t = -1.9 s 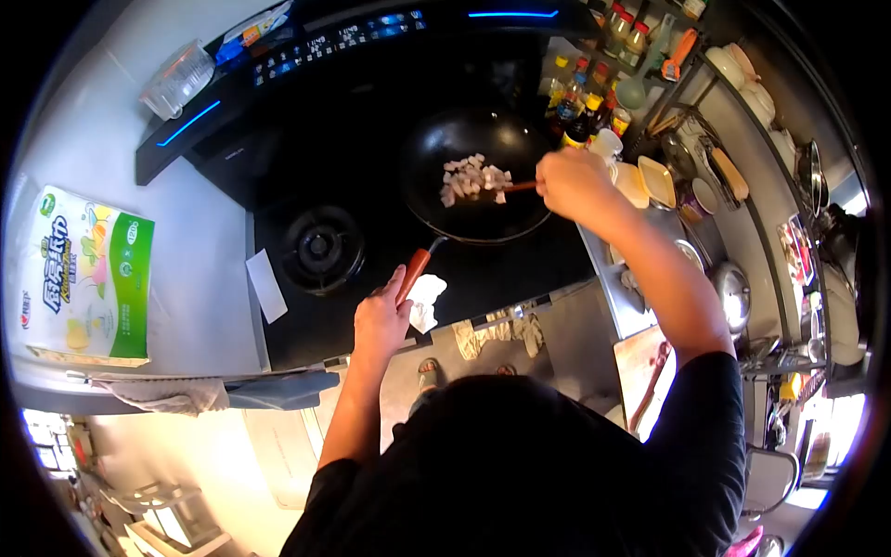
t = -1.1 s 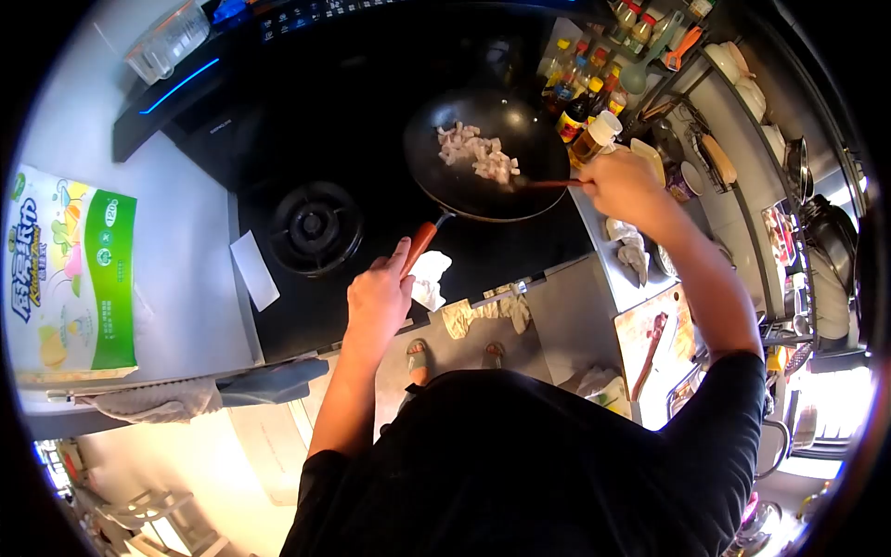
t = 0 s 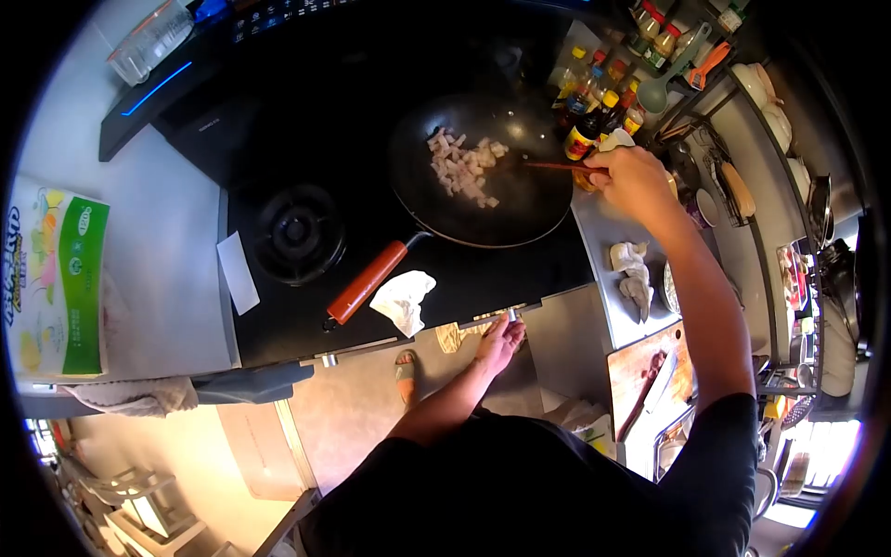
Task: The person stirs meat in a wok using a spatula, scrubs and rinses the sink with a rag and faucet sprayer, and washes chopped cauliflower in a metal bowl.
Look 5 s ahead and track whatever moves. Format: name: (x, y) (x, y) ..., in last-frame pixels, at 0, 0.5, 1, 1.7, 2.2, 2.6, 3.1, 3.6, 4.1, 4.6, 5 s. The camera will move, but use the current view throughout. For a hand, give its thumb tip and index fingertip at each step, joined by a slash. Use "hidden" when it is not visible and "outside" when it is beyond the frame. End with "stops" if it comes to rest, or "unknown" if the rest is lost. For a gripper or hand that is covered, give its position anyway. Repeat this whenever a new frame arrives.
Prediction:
wooden spatula: (554, 166) (556, 182) (538, 182) (504, 145) (590, 201) (601, 150) (520, 98) (545, 215) (507, 171) (542, 197) (539, 192)
left hand: (504, 314)/(511, 316) (471, 339)/(492, 347) (319, 353)/(335, 350) (372, 305)/(356, 275) (371, 304)/(357, 272) (370, 304)/(357, 268) (367, 305)/(354, 271) (367, 304)/(353, 273) (369, 305)/(355, 271) (368, 303)/(353, 269) (366, 303)/(363, 265)
right hand: (602, 179)/(598, 166) (622, 200)/(618, 189) (578, 188)/(577, 179) (540, 159)/(541, 155) (637, 202)/(627, 192) (651, 149)/(632, 139) (568, 100)/(554, 96) (634, 244)/(604, 217) (579, 193)/(554, 170) (619, 234)/(592, 204) (599, 220)/(574, 199)

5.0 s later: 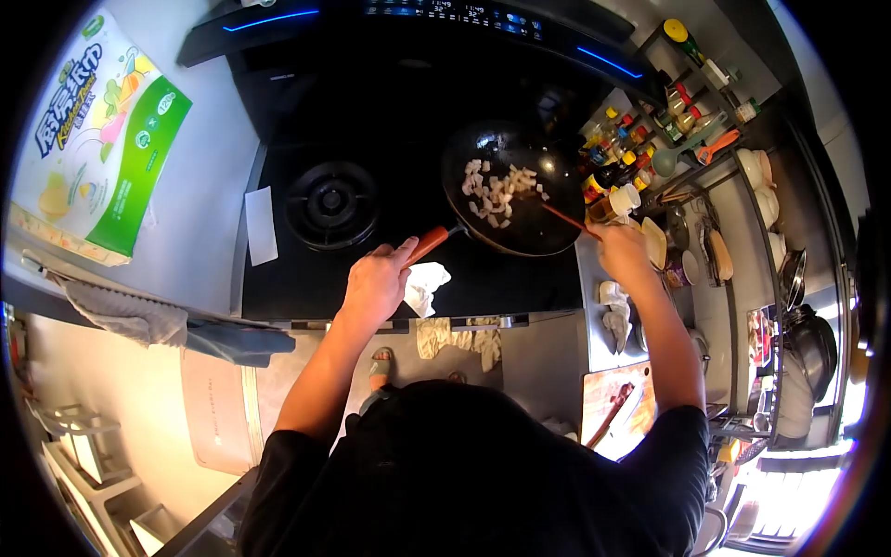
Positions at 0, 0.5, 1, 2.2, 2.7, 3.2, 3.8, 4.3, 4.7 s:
wooden spatula: (562, 217) (557, 203) (577, 183) (547, 243) (528, 211) (541, 215) (555, 220) (558, 227) (580, 227)
left hand: (407, 271)/(415, 237) (403, 268)/(410, 236) (403, 266)/(410, 235) (411, 277)/(418, 241) (405, 282)/(402, 250) (408, 288)/(397, 254) (400, 286)/(400, 249) (399, 279)/(400, 244) (396, 278)/(395, 242)
right hand: (605, 248)/(589, 229) (598, 227)/(584, 211) (611, 204)/(597, 186) (588, 260)/(583, 249) (543, 224)/(545, 226) (567, 210)/(566, 197) (590, 241)/(587, 229) (590, 257)/(588, 241) (612, 263)/(612, 247)

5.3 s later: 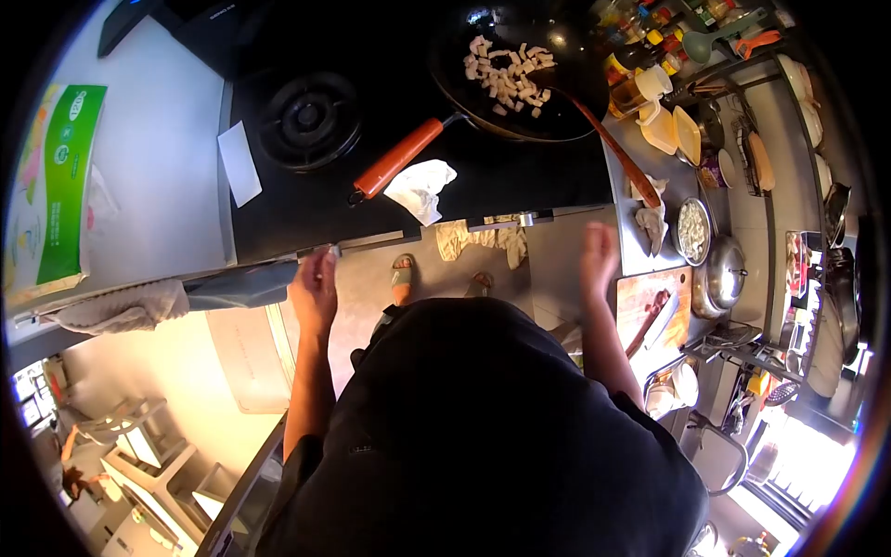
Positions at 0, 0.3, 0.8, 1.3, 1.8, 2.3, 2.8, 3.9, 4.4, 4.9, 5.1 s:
left hand: (334, 258)/(328, 250) (364, 328)/(357, 326) (349, 348)/(352, 356) (351, 348)/(355, 356) (342, 340)/(346, 348) (372, 382)/(377, 390) (353, 423)/(361, 423) (311, 472)/(320, 467) (296, 458)/(305, 454) (312, 431)/(322, 425) (337, 468)/(344, 461)
right hand: (591, 227)/(587, 229) (533, 219)/(528, 227) (517, 202)/(518, 212) (513, 202)/(515, 211) (491, 204)/(494, 211) (456, 214)/(462, 218) (399, 272)/(408, 270) (211, 359)/(213, 349) (193, 377)/(197, 364) (199, 396)/(201, 384) (215, 414)/(215, 404)

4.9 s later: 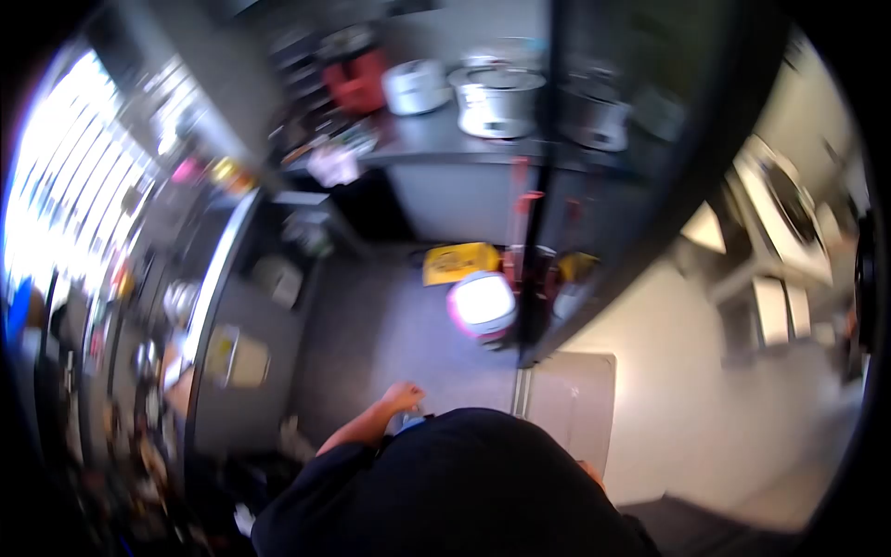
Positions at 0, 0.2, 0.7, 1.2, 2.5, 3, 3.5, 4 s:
left hand: (423, 397)/(416, 396) (372, 376)/(370, 377) (93, 352)/(87, 337) (245, 373)/(240, 377) (226, 410)/(232, 416) (185, 329)/(184, 332) (201, 335)/(201, 337) (235, 366)/(238, 369)
right hand: (561, 462)/(561, 466) (549, 438)/(552, 443) (455, 370)/(461, 375) (350, 252)/(358, 249) (247, 276)/(255, 273) (250, 274)/(256, 275) (270, 256)/(277, 255) (259, 270)/(267, 270)

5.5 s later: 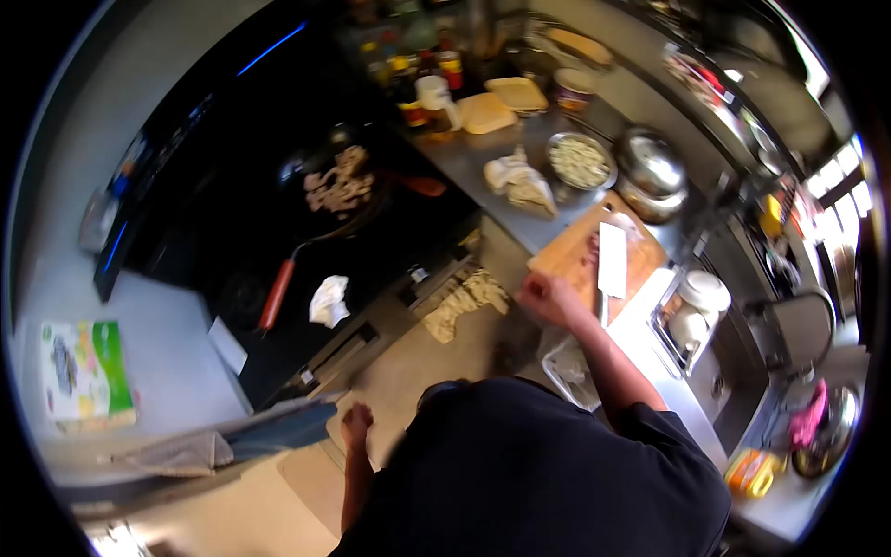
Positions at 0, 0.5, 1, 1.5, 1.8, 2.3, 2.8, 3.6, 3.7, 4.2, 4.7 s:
wooden spatula: (409, 182) (379, 175) (346, 193) (366, 170) (344, 160) (315, 158) (343, 190) (333, 163) (353, 168) (358, 166) (349, 167)
left hand: (354, 403)/(367, 410) (266, 311)/(245, 306) (286, 305)/(275, 282) (288, 314)/(271, 298) stops
right hand: (519, 295)/(527, 290) (406, 196)/(401, 172) (360, 194)/(361, 185) (382, 154)/(377, 145) (364, 154)/(360, 144) (321, 161)/(325, 156) (353, 178)/(355, 172) (344, 163)/(340, 157) (363, 170)/(359, 162) (370, 159)/(369, 151) (367, 174)/(367, 165)

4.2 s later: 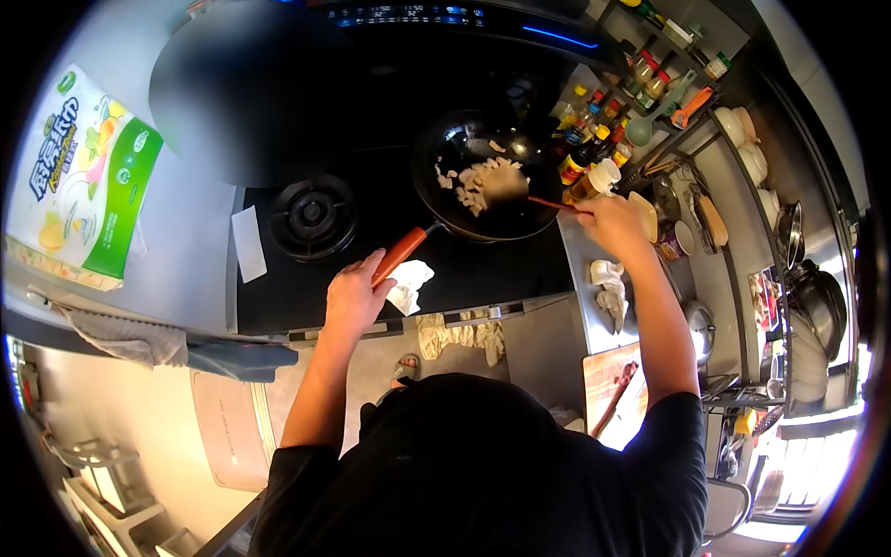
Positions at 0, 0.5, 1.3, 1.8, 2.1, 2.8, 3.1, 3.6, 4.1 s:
wooden spatula: (550, 203) (529, 191) (532, 208) (537, 194) (537, 196) (534, 193) (538, 189) (535, 191) (521, 185)
right hand: (583, 218)/(581, 209) (555, 218)/(555, 208) (569, 239)/(568, 226) (571, 225)/(569, 213) (566, 218)/(562, 206) (562, 223)/(560, 211) (563, 215)/(560, 201) (558, 214)/(557, 203) (545, 210)/(542, 196)

